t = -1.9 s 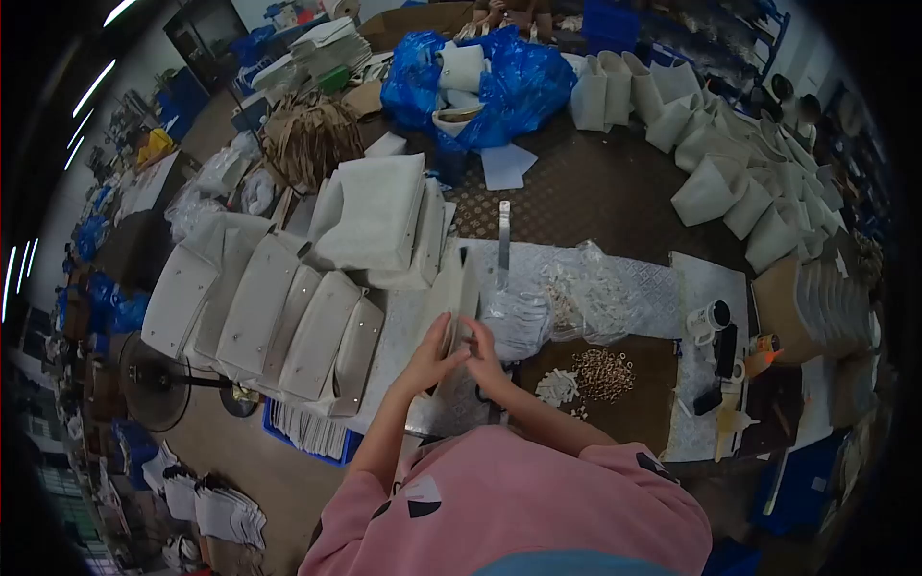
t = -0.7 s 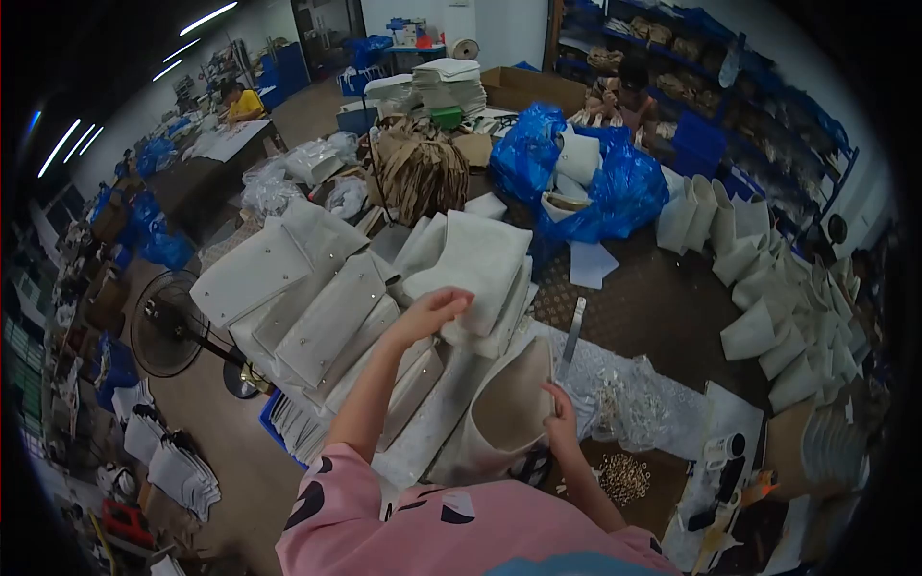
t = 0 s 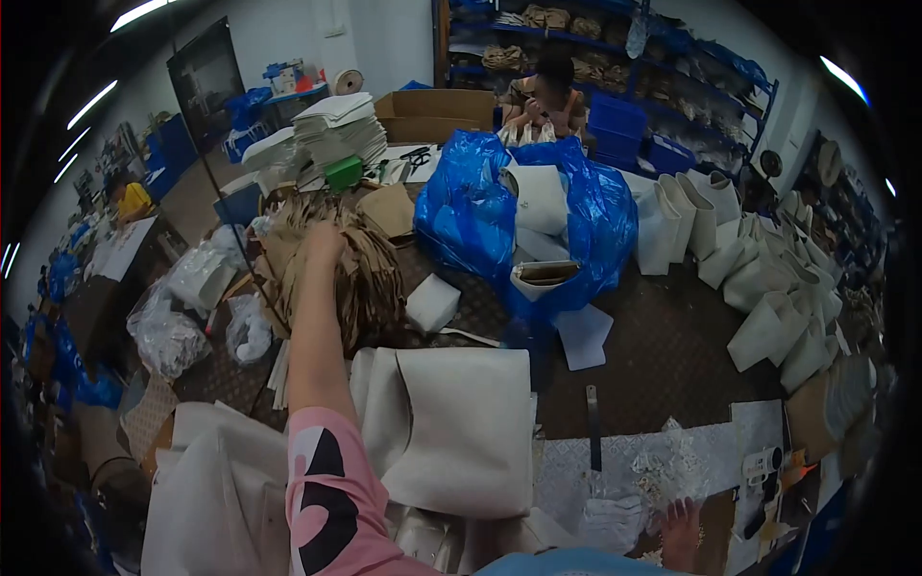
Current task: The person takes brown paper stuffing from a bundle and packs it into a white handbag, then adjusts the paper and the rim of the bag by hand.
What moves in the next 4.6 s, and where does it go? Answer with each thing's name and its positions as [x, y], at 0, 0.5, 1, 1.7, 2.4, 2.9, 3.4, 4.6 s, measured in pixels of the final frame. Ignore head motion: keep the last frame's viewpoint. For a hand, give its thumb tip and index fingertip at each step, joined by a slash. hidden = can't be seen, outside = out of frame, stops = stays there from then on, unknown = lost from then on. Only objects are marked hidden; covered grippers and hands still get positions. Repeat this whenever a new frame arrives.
tied bundle of brown paper stuffing: [331, 271] [336, 271] [339, 281] [586, 272] [632, 362] [613, 356] stops
small white packet: [432, 302] [432, 302] [432, 302] [432, 302] [432, 302] [448, 300] [440, 294] [352, 245]
left hand: [336, 232]/[334, 232] [346, 234]/[337, 255] [356, 285]/[355, 312] [585, 371]/[557, 400] [622, 326]/[621, 314] [456, 337]/[471, 318] [468, 310]/[439, 285] [462, 270]/[449, 256]
right hand: [705, 507]/[688, 503] [546, 375]/[537, 361] [464, 311]/[456, 330] [527, 402]/[524, 384] [665, 411]/[702, 369] [654, 413]/[670, 361] [661, 406]/[671, 361] [662, 401]/[671, 363]

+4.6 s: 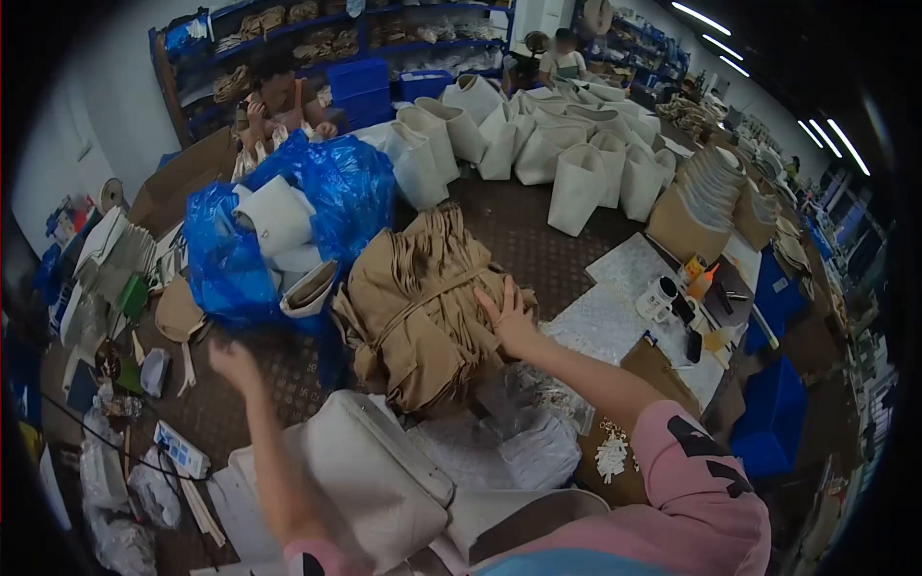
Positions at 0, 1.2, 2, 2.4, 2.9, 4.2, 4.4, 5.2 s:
white handbag: [519, 521] [519, 521] [519, 521] [519, 521] [519, 521] [537, 535] [503, 527] [469, 545]
tied bundle of brown paper stuffing: [425, 310] [438, 310] [432, 304] [432, 306] [440, 318] [445, 326] stops
single piece of brown paper stuffing: hidden hidden hidden hidden [548, 394] outside outside outside
left hand: [233, 340]/[218, 334] [471, 359]/[481, 315] [467, 309]/[456, 283] [471, 297]/[470, 273] [475, 304]/[477, 281] outside outside [520, 574]/[492, 564]
right hand: [496, 324]/[476, 288] [542, 370]/[546, 375] [489, 317]/[495, 312] [516, 335]/[526, 335] [570, 392]/[576, 399] [650, 547]/[628, 543] [628, 551]/[617, 553] outside

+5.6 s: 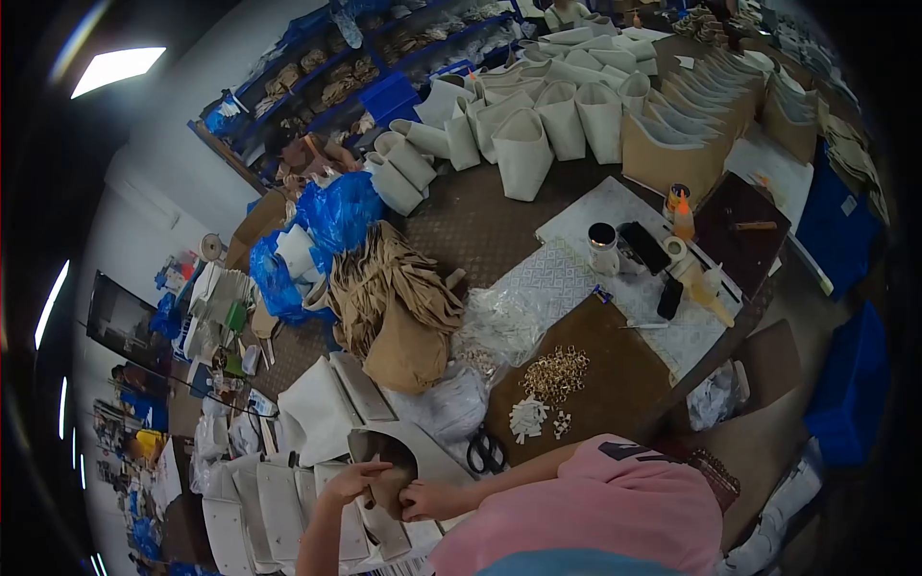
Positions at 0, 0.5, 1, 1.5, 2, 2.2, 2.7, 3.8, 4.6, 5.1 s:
white handbag: [403, 465] [401, 463] [401, 464] [397, 468] [399, 470] [394, 471] [392, 474] [390, 478] stops
left hand: [380, 480]/[388, 469] [400, 472]/[397, 465] [405, 478]/[404, 462] [385, 463]/[379, 455] [384, 469]/[368, 450] [381, 476]/[362, 456] [373, 479]/[374, 465] [390, 506]/[396, 498] [391, 508]/[401, 498] [402, 510]/[399, 499]
right hand: [416, 522]/[413, 519] [414, 524]/[396, 515] [407, 513]/[394, 508] [398, 492]/[382, 481] [400, 478]/[396, 469] [400, 476]/[396, 468] [388, 472]/[384, 473] [416, 508]/[407, 496] [413, 510]/[410, 501] [416, 496]/[414, 487]

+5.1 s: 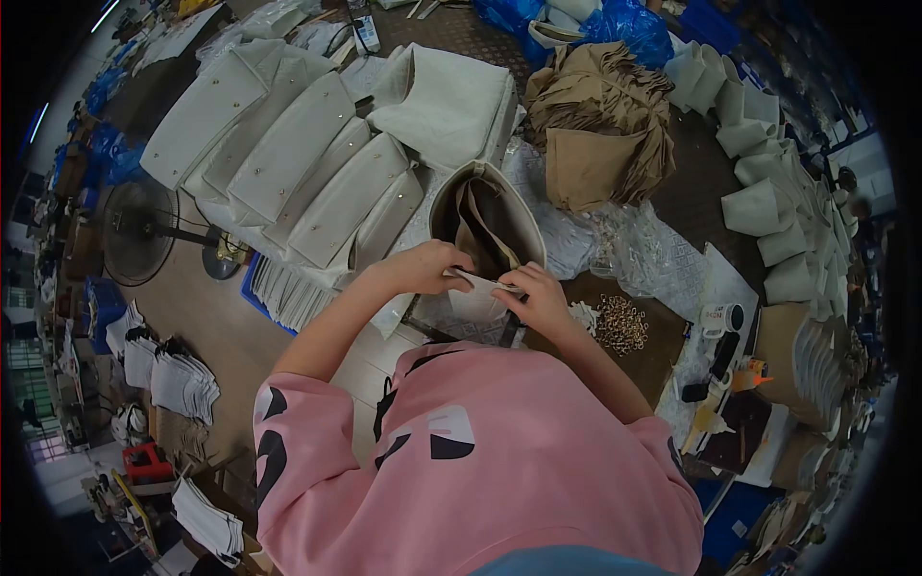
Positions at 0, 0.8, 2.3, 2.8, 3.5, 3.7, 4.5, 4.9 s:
white handbag: [484, 248] [484, 248] [498, 256] [507, 282] [468, 280] [463, 279] [473, 276] [454, 270]
single piece of brown paper stuffing: [484, 230] [484, 228] [506, 261] [508, 278] [469, 253] [464, 258] [472, 249] [456, 251]
left hand: [466, 290]/[469, 273] [479, 286]/[475, 275] [528, 231]/[555, 223] [461, 220]/[486, 200] [462, 294]/[465, 287] [451, 248]/[453, 245] [455, 301]/[459, 294] [426, 293]/[447, 297]
right hand: [497, 296]/[505, 285] [493, 297]/[501, 284] [487, 312]/[479, 296] [563, 269]/[558, 261] [493, 308]/[486, 295] [489, 275]/[495, 241] [472, 305]/[481, 290] [456, 315]/[458, 309]

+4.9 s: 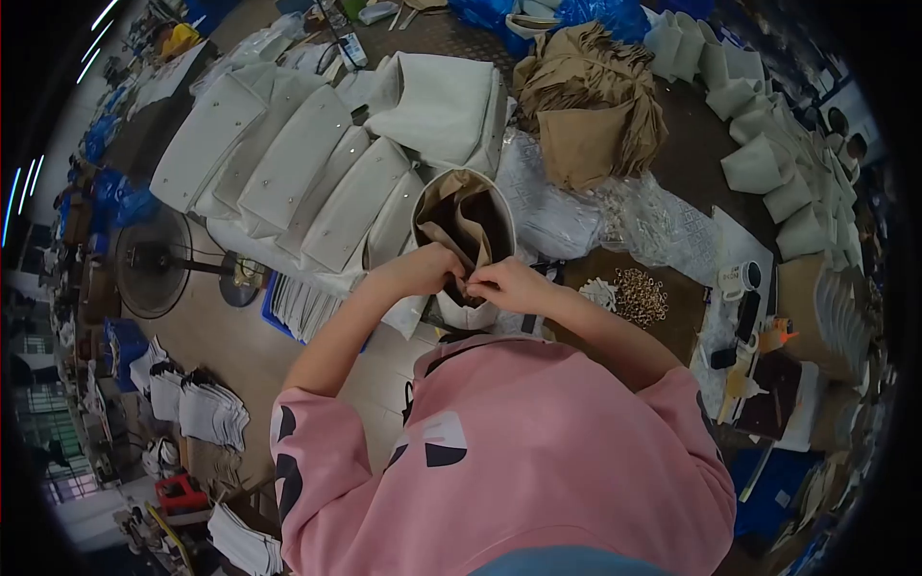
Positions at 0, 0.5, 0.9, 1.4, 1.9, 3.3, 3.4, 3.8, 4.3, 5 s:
white handbag: [464, 252] [469, 249] [470, 247] [472, 245] [473, 242] [473, 247] [473, 248] [477, 243] [478, 243] [478, 272]
left hand: [439, 279]/[461, 281] [441, 285]/[464, 290] [446, 280]/[461, 281] [463, 284]/[462, 269] [463, 274]/[463, 262] [466, 300]/[465, 282] [464, 301]/[462, 288] [469, 295]/[471, 288] [480, 173]/[494, 161] [423, 236]/[433, 222]
right hand: [471, 295]/[473, 290] [473, 325]/[480, 303] [472, 315]/[484, 303] [492, 282]/[503, 274] [497, 289]/[501, 271] [496, 294]/[497, 281] [495, 294]/[496, 283] [497, 296]/[499, 289] [486, 307]/[478, 301] [473, 249]/[471, 225]

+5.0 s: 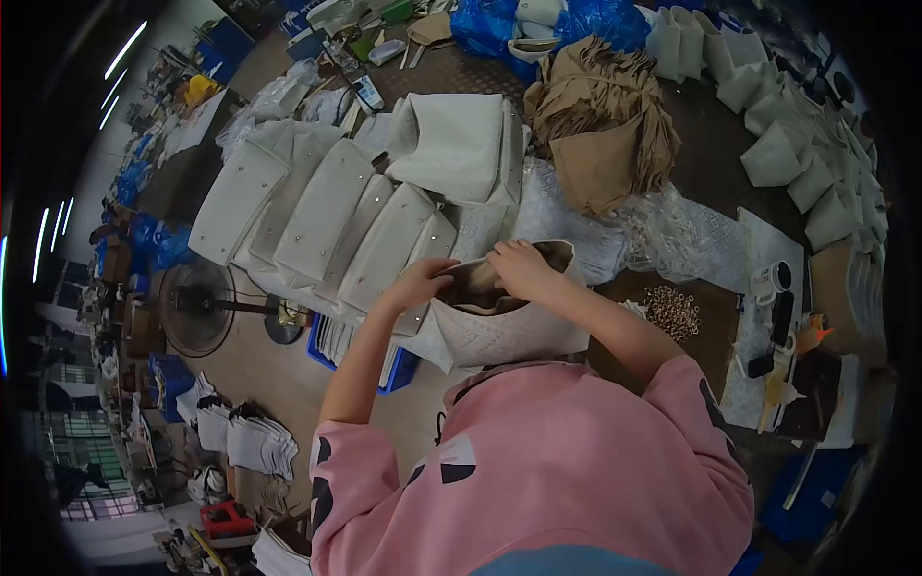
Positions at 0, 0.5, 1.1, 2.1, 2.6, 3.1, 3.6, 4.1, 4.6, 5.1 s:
white handbag: [504, 310] [511, 312] [512, 310] [510, 314] [518, 309] [515, 317] [504, 311] [535, 327] [510, 318] [513, 316]
single piece of brown paper stuffing: [487, 287] [494, 286] [501, 291] [517, 294] [532, 290] [530, 307] [504, 312] [482, 310] [493, 292] [491, 289]
left hand: [449, 280]/[458, 265] [457, 278]/[460, 269] [472, 270]/[473, 267] [510, 266]/[506, 261] [528, 265]/[524, 261] [522, 285]/[520, 277] [440, 332]/[443, 298] [562, 317]/[562, 307] [448, 292]/[459, 263] [456, 274]/[463, 266]
right hand: [498, 287]/[495, 264] [495, 271]/[502, 265] [491, 268]/[500, 262] [522, 258]/[525, 254] [552, 257]/[550, 252] [540, 276]/[548, 276] [565, 256]/[564, 245] [460, 309]/[444, 299] [511, 295]/[505, 265] [501, 294]/[505, 284]

